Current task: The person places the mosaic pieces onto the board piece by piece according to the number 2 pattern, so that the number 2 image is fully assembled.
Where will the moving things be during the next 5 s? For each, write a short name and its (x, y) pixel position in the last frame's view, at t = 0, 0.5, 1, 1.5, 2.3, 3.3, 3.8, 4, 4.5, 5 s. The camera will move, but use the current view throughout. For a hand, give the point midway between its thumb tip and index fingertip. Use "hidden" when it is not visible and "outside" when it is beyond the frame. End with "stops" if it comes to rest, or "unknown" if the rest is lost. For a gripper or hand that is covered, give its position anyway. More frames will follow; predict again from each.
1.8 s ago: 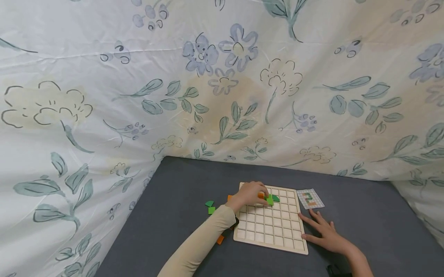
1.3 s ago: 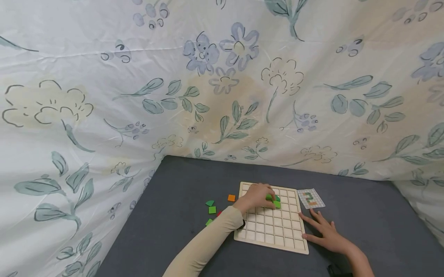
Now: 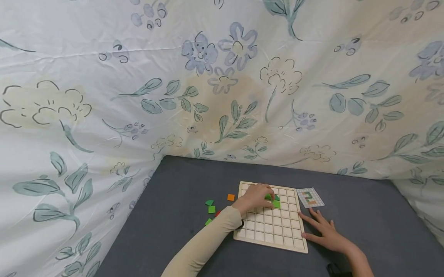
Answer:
left hand: (277, 206) (269, 201) (261, 196) (251, 194) (238, 196) (218, 200) (212, 204) (212, 204) (215, 201) (215, 201)

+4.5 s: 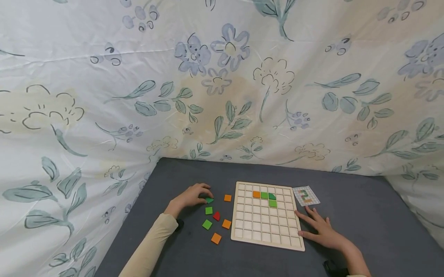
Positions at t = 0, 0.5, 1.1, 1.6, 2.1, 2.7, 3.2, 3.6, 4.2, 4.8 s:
dark green quarter-circle tile: (209, 201) (210, 199) (212, 198) (222, 198) (232, 200) (245, 202) (254, 205) (261, 208) (269, 211) (269, 211)
left hand: (211, 202) (211, 202) (213, 201) (223, 200) (234, 201) (247, 203) (256, 206) (263, 209) (272, 212) (273, 211)

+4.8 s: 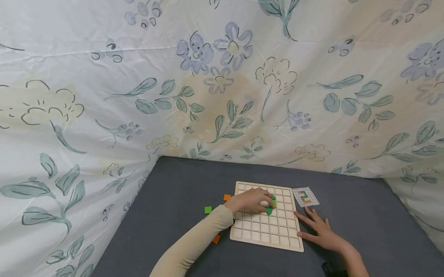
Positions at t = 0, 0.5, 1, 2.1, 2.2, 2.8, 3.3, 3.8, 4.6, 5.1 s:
left hand: (273, 211) (272, 210) (275, 212) (276, 213) (276, 213) (269, 209) (258, 204) (246, 203) (227, 203) (217, 208)

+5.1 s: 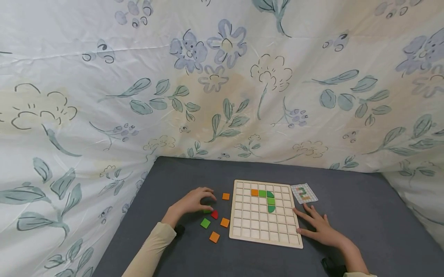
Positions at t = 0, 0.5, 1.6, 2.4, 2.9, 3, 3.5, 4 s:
light green square tile: (207, 211) (207, 209) (211, 206) (229, 205) (238, 204) (239, 204) (248, 204) (256, 206)
left hand: (216, 207) (209, 210) (211, 209) (228, 207) (238, 207) (240, 207) (249, 207) (257, 208)

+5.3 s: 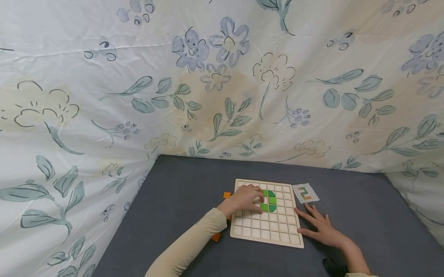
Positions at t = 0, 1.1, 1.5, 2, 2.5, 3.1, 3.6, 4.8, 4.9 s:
red quarter-circle tile: (216, 214) (216, 214) (216, 214) (216, 214) (216, 213) (217, 212) (218, 211) (226, 207) (227, 207)
left hand: (265, 209) (241, 201) (229, 204) (220, 210) (218, 214) (217, 214) (217, 215) (228, 212) (230, 212)

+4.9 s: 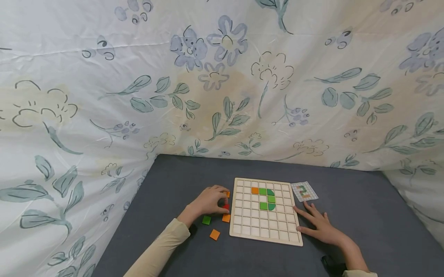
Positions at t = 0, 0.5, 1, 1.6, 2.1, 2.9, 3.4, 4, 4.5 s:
red quarter-circle tile: (226, 206) (233, 206) (242, 205) (251, 204) (255, 203) stops
left hand: (229, 211) (235, 210) (245, 209) (254, 208) (258, 207) (256, 207) (257, 206) (255, 204) (244, 197)

